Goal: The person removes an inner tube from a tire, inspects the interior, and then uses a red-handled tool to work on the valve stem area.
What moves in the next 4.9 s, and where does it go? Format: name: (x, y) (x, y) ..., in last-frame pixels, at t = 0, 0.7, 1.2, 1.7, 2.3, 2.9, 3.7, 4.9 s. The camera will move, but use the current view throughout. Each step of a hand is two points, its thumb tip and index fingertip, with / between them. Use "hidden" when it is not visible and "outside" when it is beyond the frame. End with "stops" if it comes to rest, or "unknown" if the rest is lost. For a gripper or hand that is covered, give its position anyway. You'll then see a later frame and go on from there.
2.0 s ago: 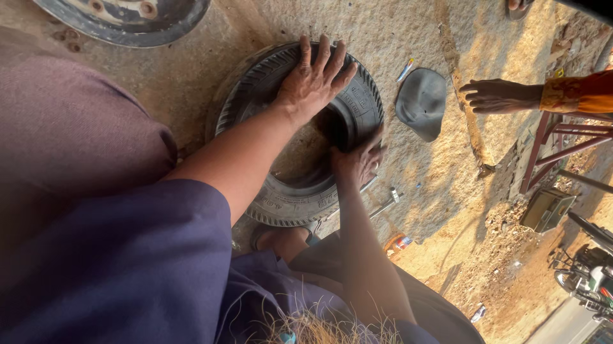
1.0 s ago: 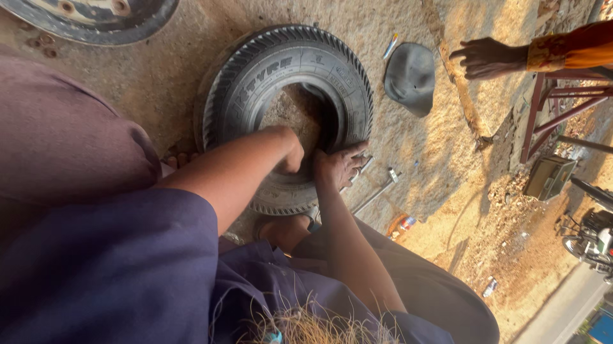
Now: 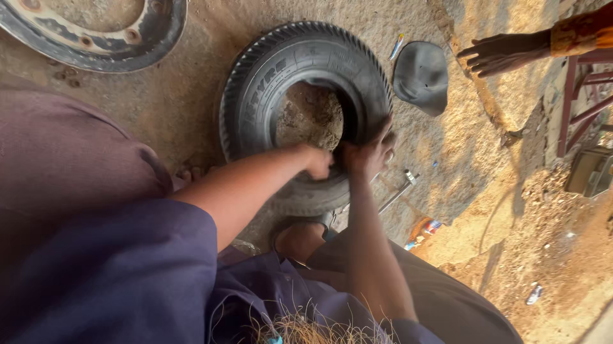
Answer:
black rubber tire: (306, 118) (327, 98) (323, 93) (319, 95) (321, 99) (326, 98) (313, 108) (316, 109)
left hand: (324, 174)/(328, 167) (303, 71)/(323, 0) (297, 62)/outside (307, 53)/(321, 2) (306, 50)/(327, 4) (313, 59)/(341, 11) (320, 76)/(342, 26) (318, 109)/(313, 105)
right hand: (345, 147)/(393, 119) (293, 117)/(289, 103) (282, 120)/(275, 114) (341, 83)/(344, 73) (347, 68)/(354, 73) (290, 113)/(283, 105) (349, 127)/(401, 112) (343, 122)/(405, 106)

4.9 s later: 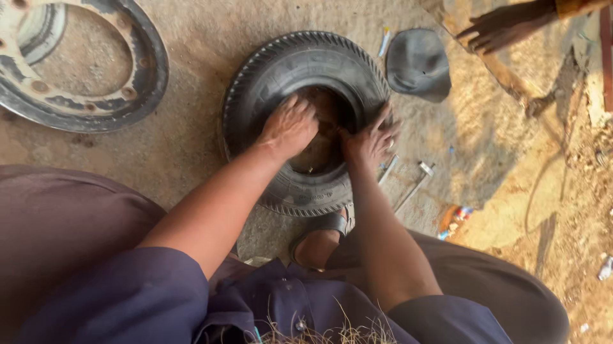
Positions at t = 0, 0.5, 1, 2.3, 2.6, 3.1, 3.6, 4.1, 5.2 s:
black rubber tire: (306, 123) (308, 96) (288, 94) (299, 90) (298, 91) (289, 101) (280, 89) (283, 65) (299, 55)
left hand: (307, 123)/(303, 120) (287, 133)/(281, 133) (302, 135)/(300, 136) (299, 59)/(297, 18) (291, 58)/outside (273, 46)/outside (272, 149)/(278, 122) (313, 128)/(282, 123) (303, 173)/(345, 86)
right hand: (336, 128)/(393, 96) (350, 115)/(405, 74) (329, 117)/(379, 68) (344, 102)/(399, 75) (341, 100)/(393, 72) (317, 118)/(370, 94) (299, 185)/(293, 144) (379, 71)/(401, 61) (440, 79)/(399, 92)

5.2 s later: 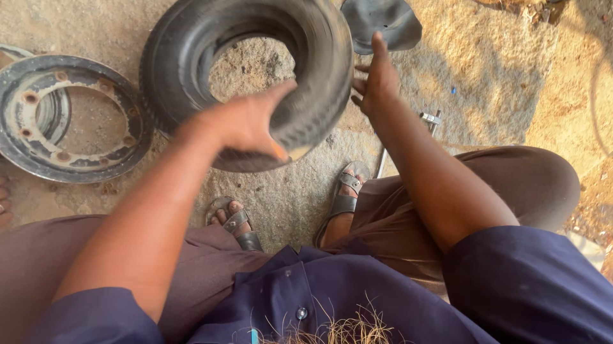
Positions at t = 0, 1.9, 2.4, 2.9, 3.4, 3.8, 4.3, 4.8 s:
black rubber tire: (246, 75) (246, 101) stops
red-handled valve tool: hidden hidden outside outside outside outside (339, 33) (319, 9)
right hand: (378, 34)/(356, 64) outside (208, 65)/(216, 55) (207, 68)/(217, 57) (245, 10)/(258, 8) (245, 68)/(252, 38) (282, 25)/(273, 25) (271, 33)/(270, 19)

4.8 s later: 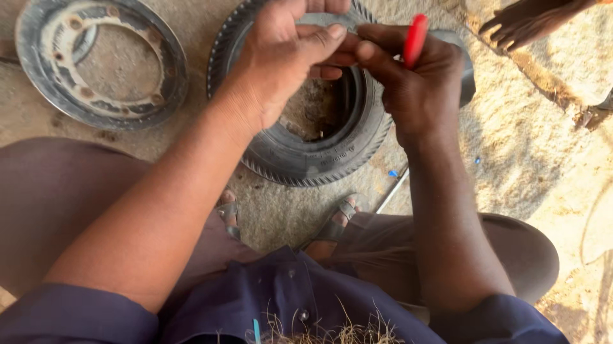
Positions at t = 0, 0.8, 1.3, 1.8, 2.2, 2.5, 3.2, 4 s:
black rubber tire: (303, 91) (303, 91) (303, 91) (303, 91) (303, 91) (303, 91) (303, 91) (287, 102)
red-handled valve tool: (413, 48) (448, 37) (338, 93) (318, 123) (307, 132) (304, 137) (321, 124) hidden
left hand: (339, 36)/(339, 19) (262, 181)/(291, 132) (291, 145)/(283, 142) (291, 145)/(287, 139) (285, 149)/(294, 121) (299, 146)/(295, 117) (287, 148)/(296, 143) (276, 150)/(278, 152)
right hand: (361, 52)/(363, 39) (422, 31)/(422, 37) (310, 100)/(310, 98) (307, 136)/(308, 131) (297, 142)/(299, 137) (293, 147)/(298, 139) (318, 106)/(317, 105) (307, 133)/(310, 131)

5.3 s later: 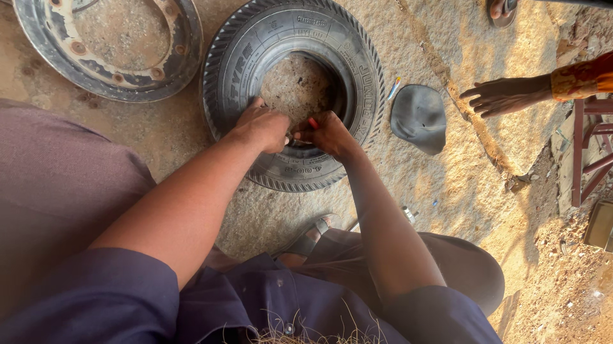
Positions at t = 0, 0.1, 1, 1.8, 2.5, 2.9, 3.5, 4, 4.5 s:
red-handled valve tool: (313, 124) (313, 127) (304, 121) stops
left hand: (281, 144)/(273, 139) (281, 143)/(273, 138) (285, 147)/(287, 138) (292, 145)/(288, 139) (289, 138)/(280, 143) (285, 143)/(280, 140) (284, 142)/(280, 140) (284, 143)/(282, 140) (289, 142)/(285, 135)
right hand: (296, 137)/(295, 132) (297, 139)/(296, 132) (302, 106)/(302, 91) (298, 106)/(299, 85) (292, 107)/(303, 86) (291, 104)/(302, 80) (293, 101)/(304, 81) (299, 100)/(303, 87) (302, 104)/(300, 91)

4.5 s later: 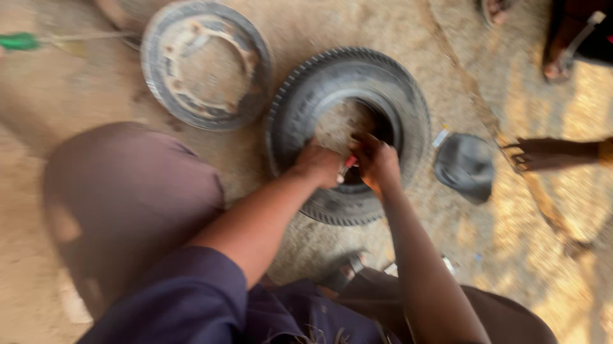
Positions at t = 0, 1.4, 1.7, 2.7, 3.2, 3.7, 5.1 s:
red-handled valve tool: (350, 163) (354, 161) (352, 154) (368, 151) (361, 148) (363, 131) (290, 66)
left hand: (335, 178)/(332, 170) (344, 175)/(338, 168) (344, 176)/(337, 173) (358, 171)/(361, 143) (354, 162)/(352, 147) (355, 139)/(352, 129) (282, 85)/(267, 78)
right hand: (352, 145)/(352, 133) (355, 142)/(353, 135) (357, 142)/(357, 143) (371, 132)/(372, 131) (366, 135)/(366, 130) (372, 130)/(359, 138) (295, 191)/(319, 165)

